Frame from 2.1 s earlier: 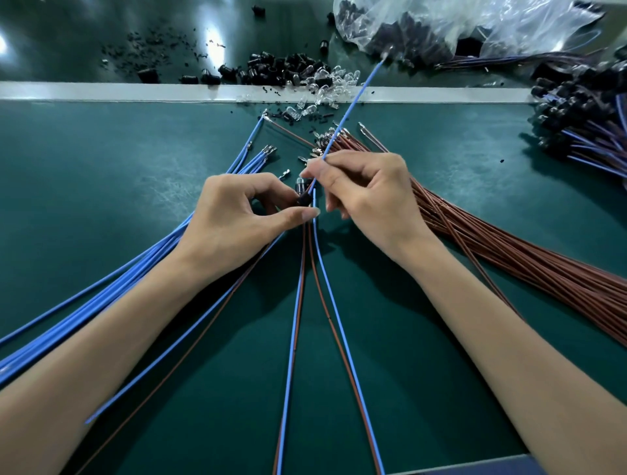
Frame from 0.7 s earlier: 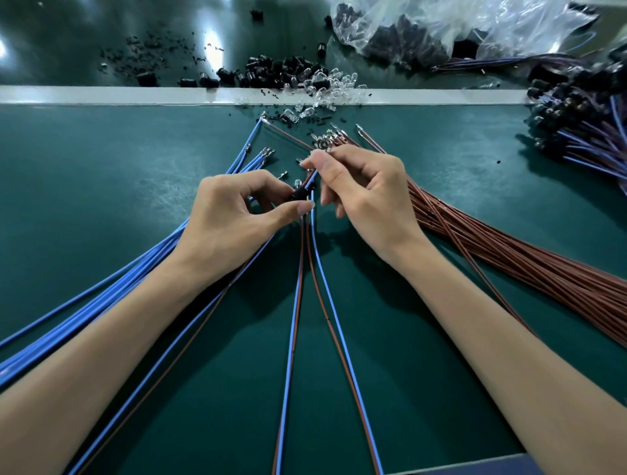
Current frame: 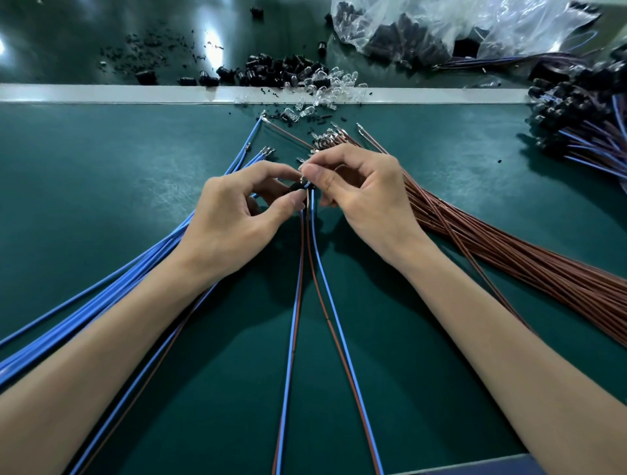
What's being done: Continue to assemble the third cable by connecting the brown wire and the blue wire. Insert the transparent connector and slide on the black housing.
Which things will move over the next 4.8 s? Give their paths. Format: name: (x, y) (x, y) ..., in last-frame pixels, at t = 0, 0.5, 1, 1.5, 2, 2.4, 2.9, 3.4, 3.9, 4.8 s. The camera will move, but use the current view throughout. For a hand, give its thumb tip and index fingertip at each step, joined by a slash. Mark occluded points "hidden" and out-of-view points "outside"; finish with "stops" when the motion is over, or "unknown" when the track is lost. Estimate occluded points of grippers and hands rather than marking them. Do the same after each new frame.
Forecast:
transparent connector: hidden hidden hidden hidden (303, 165) (301, 180) stops
left hand: (303, 192)/(308, 180) (304, 196)/(302, 197) (301, 194)/(298, 197) (296, 189)/(290, 195) (296, 184)/(289, 184) (300, 187)/(298, 190) (290, 176)/(287, 180) (298, 185)/(293, 187) (299, 188)/(295, 190) (300, 191)/(297, 196)
right hand: (303, 170)/(301, 168) (305, 168)/(306, 168) (295, 168)/(295, 172) (300, 113)/(281, 101) (311, 172)/(305, 161) (305, 181)/(303, 172) (301, 180)/(303, 178) (303, 179)/(303, 178) (307, 181)/(310, 185) (303, 185)/(303, 178)

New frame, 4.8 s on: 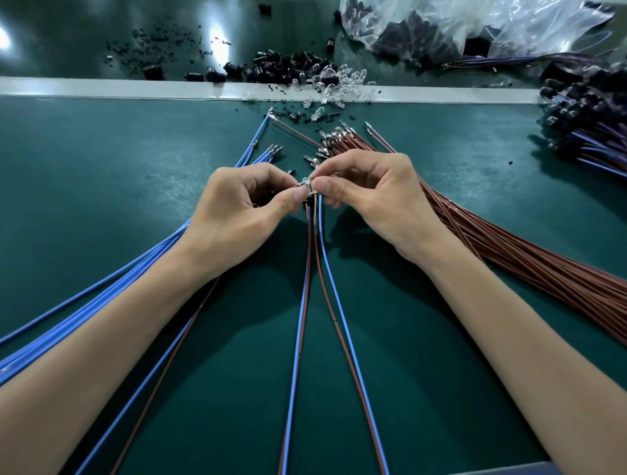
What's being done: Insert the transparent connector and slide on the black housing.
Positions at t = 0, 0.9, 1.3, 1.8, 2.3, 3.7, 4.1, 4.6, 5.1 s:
transparent connector: (307, 183) (306, 184) (304, 180) (299, 176) (300, 170) (304, 181) stops
left hand: (308, 191)/(305, 196) (305, 185)/(302, 200) (303, 183)/(302, 198) (298, 177)/(300, 194) (302, 171)/(303, 173) (307, 186)/(301, 177) stops
right hand: (311, 184)/(312, 177) (309, 201)/(309, 170) (308, 190)/(310, 175) (311, 186)/(307, 173) (327, 164)/(322, 153) (314, 180)/(309, 173) (314, 184)/(312, 175) (315, 183)/(316, 185) (323, 171)/(320, 161)

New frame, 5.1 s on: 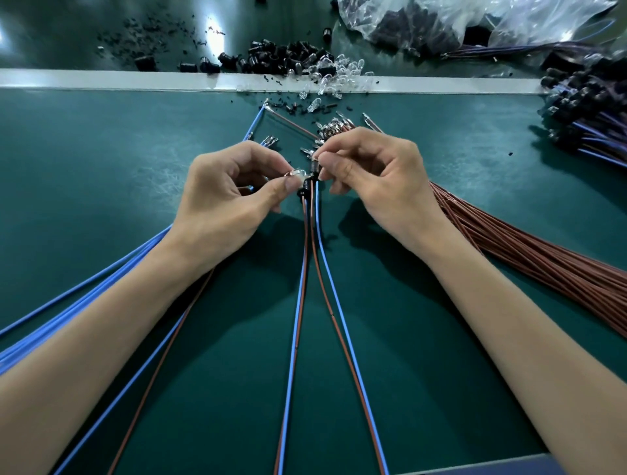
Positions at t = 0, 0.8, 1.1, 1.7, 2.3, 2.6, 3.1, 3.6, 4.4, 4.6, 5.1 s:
right hand: (319, 162)/(316, 153) (308, 182)/(310, 168) (306, 190)/(304, 162) (309, 188)/(305, 164) (305, 188)/(301, 174) (306, 186)/(302, 173) (305, 175)/(302, 165) (306, 178)/(304, 161) (307, 176)/(305, 166) (303, 178)/(302, 160) (301, 178)/(297, 155)

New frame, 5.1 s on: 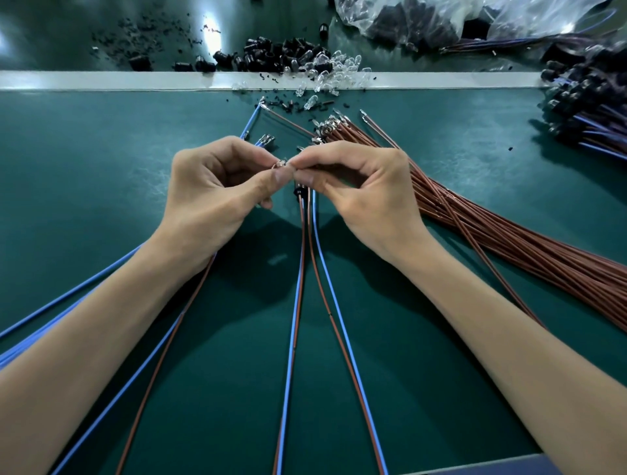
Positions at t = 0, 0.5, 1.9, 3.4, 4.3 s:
blue wire: (160, 344) (157, 344) (161, 342) (161, 344) (172, 331)
brown wire: (164, 350) (164, 350) (159, 351) (154, 352) (186, 343)
black housing: hidden hidden (256, 207) (256, 222) (292, 184)
transparent connector: (287, 165) hidden (289, 167) (294, 187) (321, 159)
left hand: (296, 168)/(280, 167) (289, 159)/(283, 161) (291, 163)/(291, 175) (298, 186)/(288, 202) (299, 190)/(293, 205)
right hand: (298, 177)/(293, 153) (298, 173)/(303, 141) (295, 181)/(299, 153) (293, 189)/(298, 173) (323, 161)/(316, 137)

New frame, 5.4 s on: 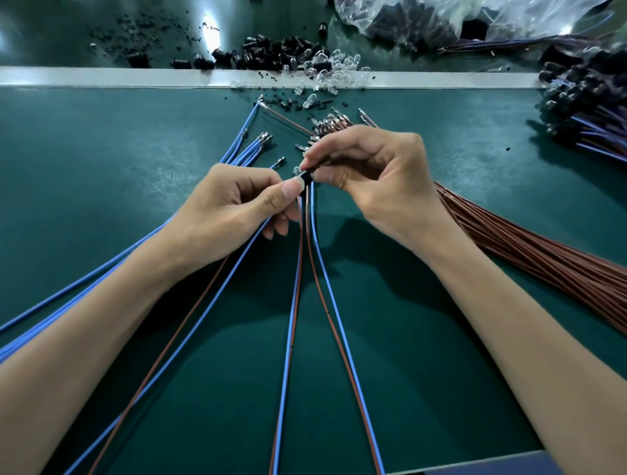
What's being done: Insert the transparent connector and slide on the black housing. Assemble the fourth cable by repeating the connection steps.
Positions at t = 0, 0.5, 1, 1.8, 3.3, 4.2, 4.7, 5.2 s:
blue wire: (191, 333) (178, 331) (163, 339) (188, 330) (292, 337) stops
brown wire: (170, 343) (158, 343) (144, 349) (167, 341) (288, 340) stops
black housing: (305, 178) (304, 180) (318, 196) (330, 163) (313, 170) stops
transparent connector: (322, 163) (324, 167) (337, 189) hidden (313, 158) stops
black housing: hidden hidden hidden hidden (323, 70) (298, 145) (274, 166) (277, 165)
left hand: (301, 182)/(303, 214) (301, 181)/(300, 213) (306, 193)/(298, 231) (306, 197)/(306, 229) (305, 203)/(258, 237) (302, 176)/(279, 148) (284, 170)/(273, 161) (287, 167)/(279, 161)
right hand: (314, 175)/(309, 148) (310, 184)/(303, 142) (292, 207)/(303, 190) (311, 180)/(311, 163) (338, 67)/(323, 59) (277, 155)/(297, 144) (323, 162)/(340, 155) (339, 158)/(350, 145)

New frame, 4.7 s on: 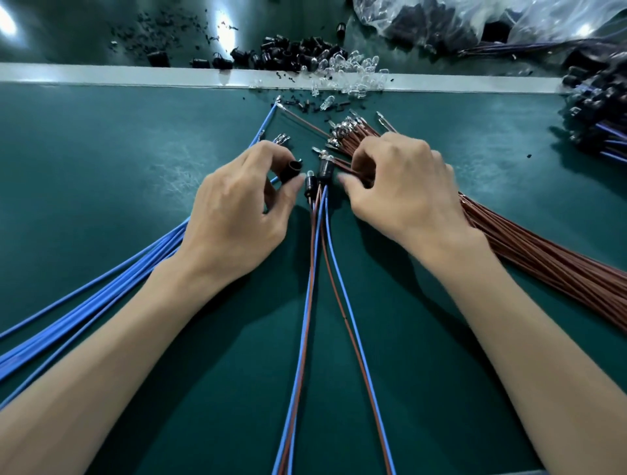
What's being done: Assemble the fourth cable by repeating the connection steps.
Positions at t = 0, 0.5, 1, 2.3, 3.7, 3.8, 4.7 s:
black housing: (291, 169) (294, 169) (302, 173) (314, 184) (298, 181) stops
brown wire: (469, 222) (471, 222) (473, 222) (331, 167) (487, 95) (487, 93) (467, 102)
left hand: (301, 174)/(290, 164) (305, 171)/(296, 164) (316, 176)/(309, 168) (325, 195)/(325, 179) (311, 186)/(305, 179) (310, 185)/(300, 178) (310, 191)/(306, 182)
right hand: (339, 166)/(356, 159) (355, 162)/(367, 149) (376, 113)/(390, 112) (352, 134)/(345, 125) (390, 104)/(383, 120) (393, 103)/(384, 119) (352, 119)/(350, 131)

